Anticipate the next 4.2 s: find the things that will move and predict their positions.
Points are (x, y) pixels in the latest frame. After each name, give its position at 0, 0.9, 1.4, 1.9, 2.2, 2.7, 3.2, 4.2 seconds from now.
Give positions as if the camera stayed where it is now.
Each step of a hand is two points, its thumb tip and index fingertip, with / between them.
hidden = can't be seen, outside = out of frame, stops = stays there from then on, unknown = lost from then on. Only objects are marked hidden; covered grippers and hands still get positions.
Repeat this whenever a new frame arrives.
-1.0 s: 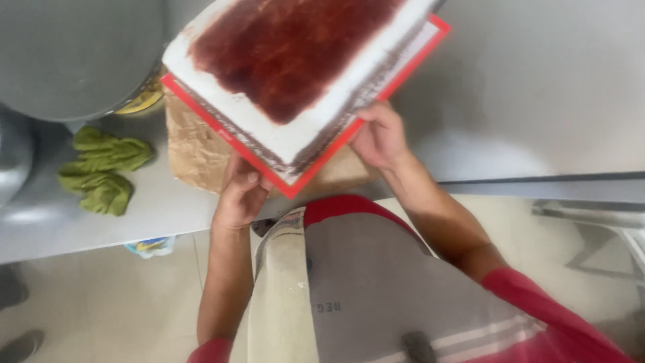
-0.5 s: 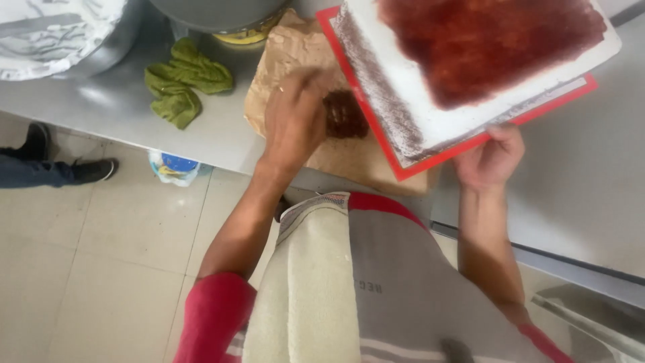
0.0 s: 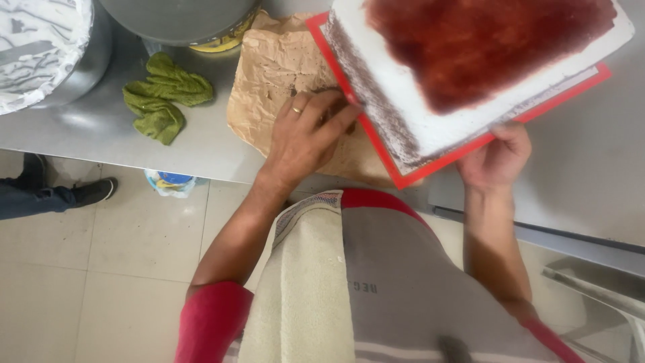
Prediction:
rectangular frosted cake on red-edged board: (479, 45) (446, 41) (388, 33) (354, 42) (328, 13) (308, 20) (307, 20) (305, 39)
left hand: (348, 121)/(358, 105) (388, 193)/(389, 153) (329, 149)/(349, 113) (243, 145)/(263, 97) (235, 154)/(269, 119) (290, 145)/(300, 109) (287, 141)/(296, 101) (274, 154)/(285, 110)
right hand: (497, 127)/(490, 90) (471, 123)/(472, 90) (399, 134)/(400, 106) (473, 157)/(453, 93) (441, 173)/(434, 94) (414, 172)/(418, 100) (409, 196)/(397, 190) (416, 143)/(414, 133)

